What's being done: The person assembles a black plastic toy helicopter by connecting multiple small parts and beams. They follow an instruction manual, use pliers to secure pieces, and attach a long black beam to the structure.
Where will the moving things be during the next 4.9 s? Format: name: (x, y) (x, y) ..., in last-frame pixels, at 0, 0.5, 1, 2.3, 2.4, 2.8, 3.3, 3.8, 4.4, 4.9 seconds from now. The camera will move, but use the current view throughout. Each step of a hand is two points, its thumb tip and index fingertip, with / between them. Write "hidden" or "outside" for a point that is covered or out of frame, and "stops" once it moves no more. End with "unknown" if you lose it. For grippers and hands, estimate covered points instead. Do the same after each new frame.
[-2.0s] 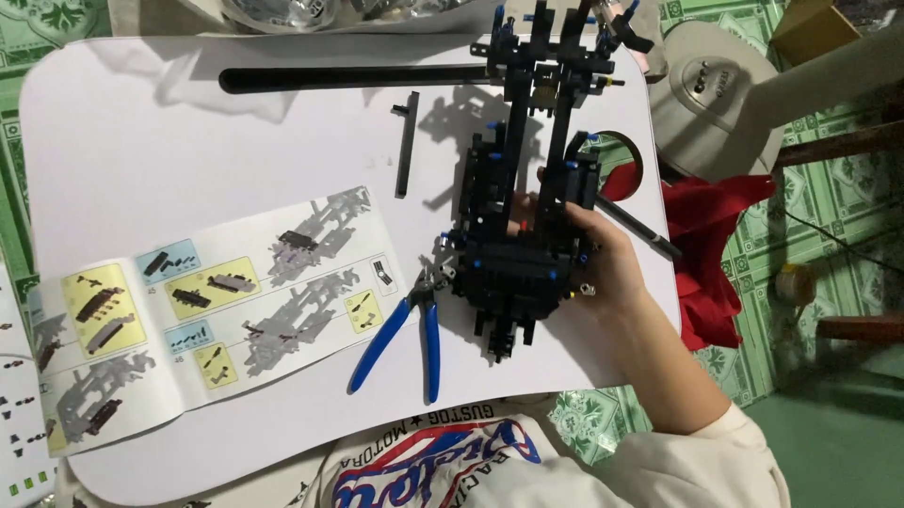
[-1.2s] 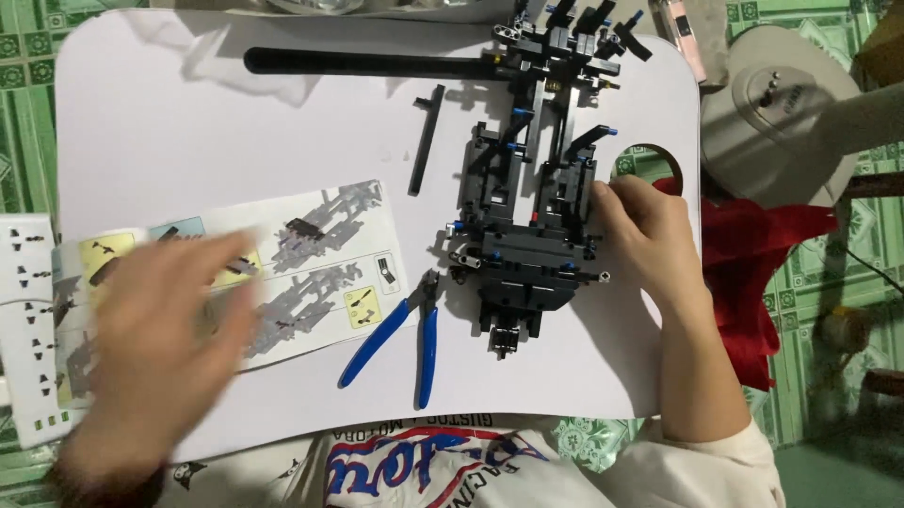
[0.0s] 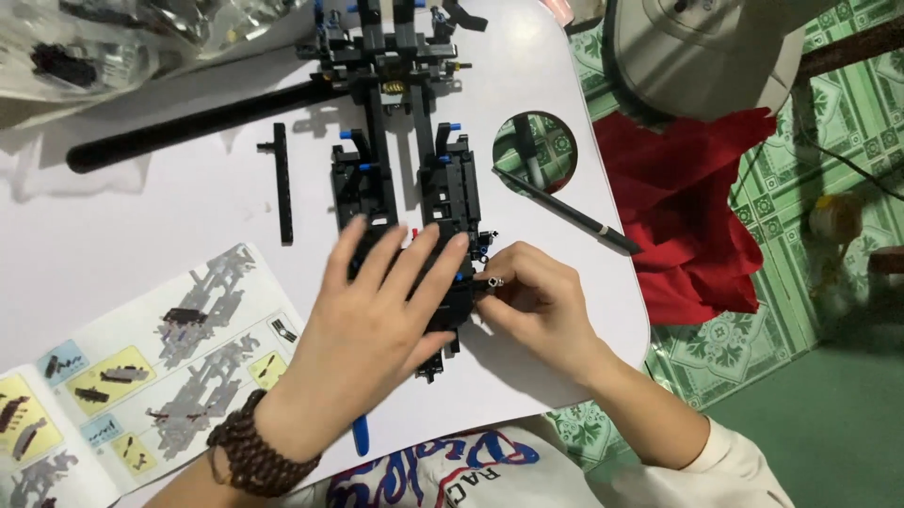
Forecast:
black plastic toy model frame: (407, 198) (415, 197) (409, 206) (395, 209) (396, 208) (391, 211) (391, 210) (403, 211) stops
left hand: (453, 344)/(448, 235) (458, 343)/(481, 242) (442, 351)/(468, 251) (333, 332)/(330, 282) (339, 337)/(330, 285) (322, 332)/(305, 269) (334, 330)/(320, 271) (439, 342)/(434, 237) (429, 349)/(435, 255) (430, 347)/(439, 253)
right hand: (482, 304)/(478, 286) (475, 306)/(477, 276) (489, 308)/(487, 263) (474, 314)/(477, 307) (475, 310)/(493, 316) (471, 316)/(462, 290) (473, 312)/(467, 286) (477, 315)/(474, 275) (477, 315)/(473, 295) (474, 321)/(473, 298)

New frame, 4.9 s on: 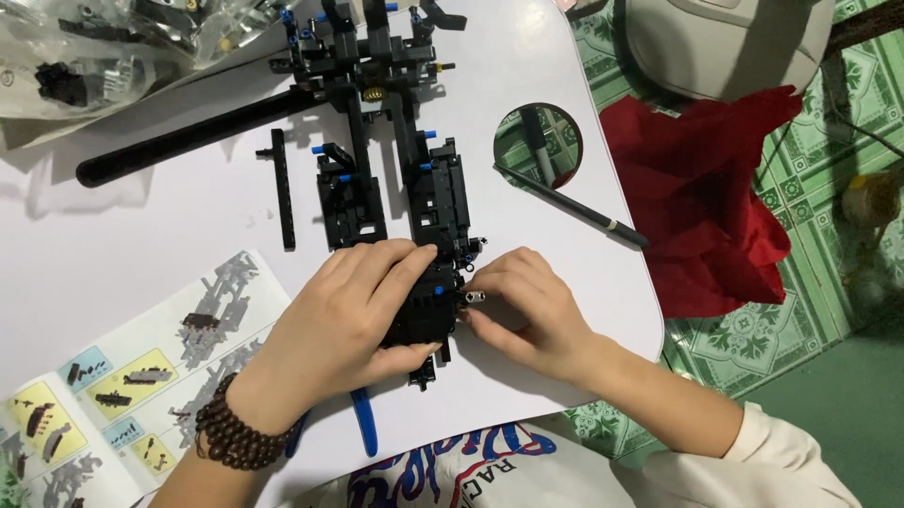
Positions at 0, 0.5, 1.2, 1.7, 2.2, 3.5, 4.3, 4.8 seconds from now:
left hand: (427, 345)/(429, 249) (432, 343)/(432, 248) (430, 341)/(429, 244) (433, 345)/(429, 249) (434, 344)/(430, 244) (308, 349)/(304, 300) (355, 350)/(319, 320) (346, 348)/(323, 317)
right hand: (471, 317)/(469, 293) (463, 313)/(477, 295) (472, 306)/(465, 271) (472, 318)/(470, 284) (479, 316)/(471, 279) (483, 307)/(468, 272) stops

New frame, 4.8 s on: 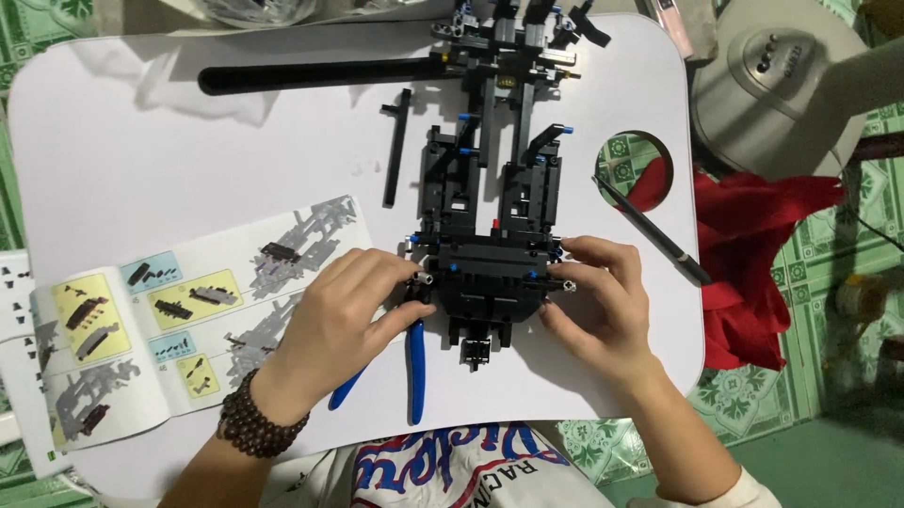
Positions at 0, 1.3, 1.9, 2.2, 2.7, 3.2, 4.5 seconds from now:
left hand: (428, 310)/(417, 275) (426, 291)/(421, 266) (431, 294)/(430, 258) (428, 297)/(424, 253) (423, 291)/(423, 264) (426, 299)/(423, 260) (402, 284)/(423, 266)
right hand: (541, 308)/(552, 268) (540, 302)/(553, 271) (541, 301)/(558, 271) (541, 300)/(557, 270) (542, 299)/(558, 273) (541, 299)/(557, 272) (556, 295)/(561, 264)

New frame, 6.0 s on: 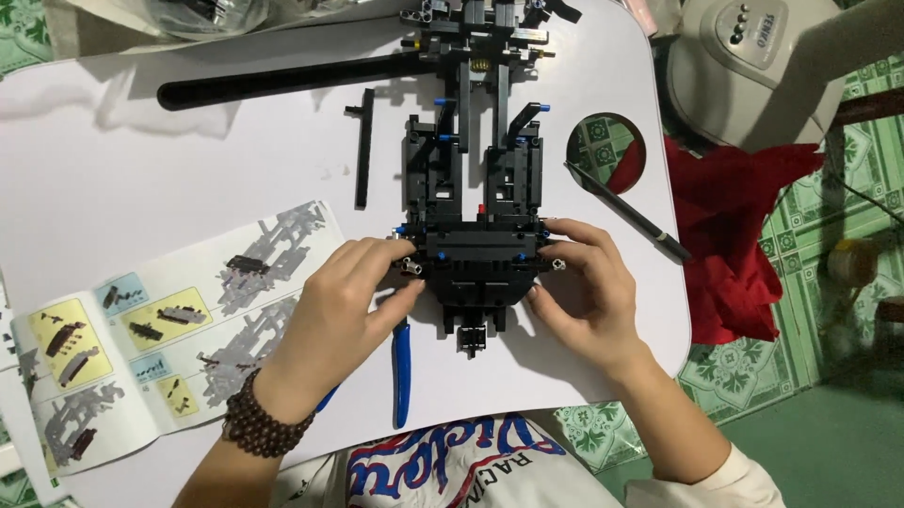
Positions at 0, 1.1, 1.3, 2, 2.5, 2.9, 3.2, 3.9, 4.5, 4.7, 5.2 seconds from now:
black plastic toy model frame: (475, 175) (473, 175) (470, 175) (475, 177) (477, 173) (470, 174) (469, 173) (465, 172) (453, 176) (440, 176) (398, 174)
left hand: (417, 280)/(412, 244) (395, 274)/(406, 247) (406, 281)/(408, 248) (412, 280)/(407, 249) (415, 277)/(406, 243) (412, 282)/(399, 251) (407, 277)/(391, 264) (410, 266)/(390, 219) (410, 270)/(396, 241) (406, 271)/(383, 246) (376, 264)/(365, 259)
right hand: (530, 284)/(543, 251) (533, 278)/(549, 250) (532, 281)/(547, 251) (533, 276)/(544, 256) (536, 278)/(546, 264) (531, 284)/(546, 265) (536, 281)/(549, 273) (534, 280)/(546, 270) (509, 300)/(548, 275) (447, 301)/(451, 235) (419, 296)/(412, 224)

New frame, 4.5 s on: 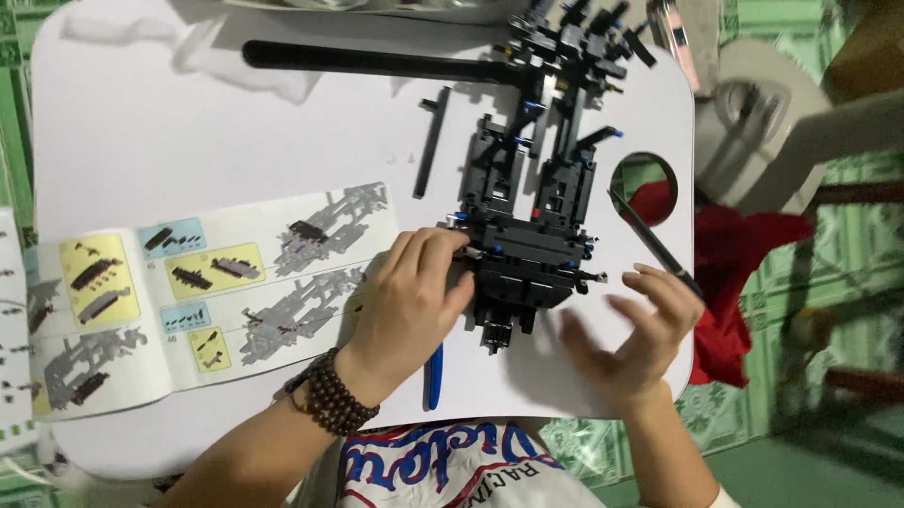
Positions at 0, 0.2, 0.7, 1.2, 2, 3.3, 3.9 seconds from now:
black plastic toy model frame: (531, 183) (519, 181) (481, 172) (482, 175) (491, 163) (532, 179) (531, 183)
left hand: (467, 265)/(466, 234) (461, 266)/(448, 238) (434, 254)/(429, 247) (432, 256)/(425, 255) (439, 258)/(440, 225) (448, 250)/(465, 234) (455, 242)/(452, 241)
right hand: (562, 308)/(604, 290) (497, 300)/(525, 237) (469, 291)/(484, 221) (463, 287)/(488, 226) (461, 284)/(491, 214) (514, 304)/(529, 209) (515, 318)/(533, 213)

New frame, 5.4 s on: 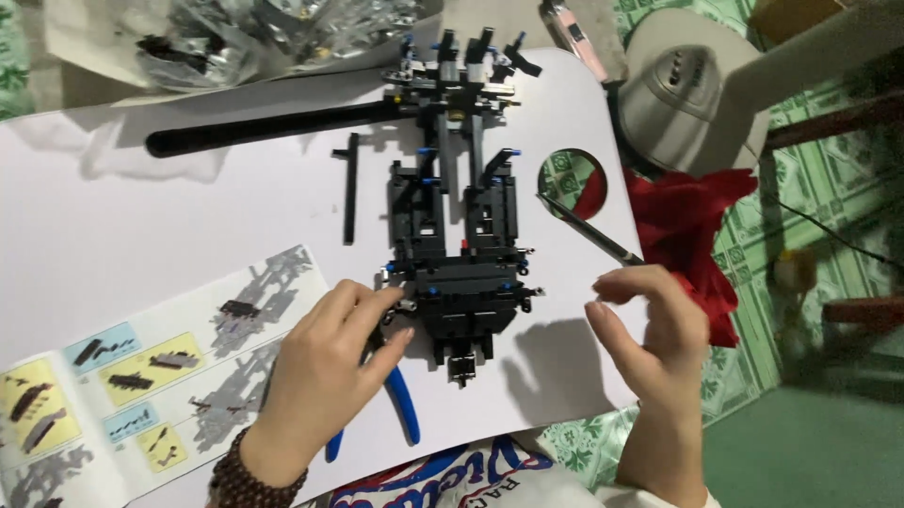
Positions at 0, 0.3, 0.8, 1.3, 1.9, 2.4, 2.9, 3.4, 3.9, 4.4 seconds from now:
left hand: (398, 329)/(397, 292) (391, 329)/(401, 293) (384, 333)/(396, 296) (380, 327)/(399, 297) (379, 328)/(395, 297) (382, 324)/(399, 298) (388, 333)/(393, 292) stops
right hand: (572, 324)/(595, 278) (522, 330)/(530, 282) (518, 334)/(525, 296) (537, 319)/(522, 297) (524, 326)/(518, 294) (523, 325)/(514, 297) (511, 324)/(524, 281) (575, 291)/(588, 268) (549, 297)/(549, 278) (527, 325)/(516, 288)

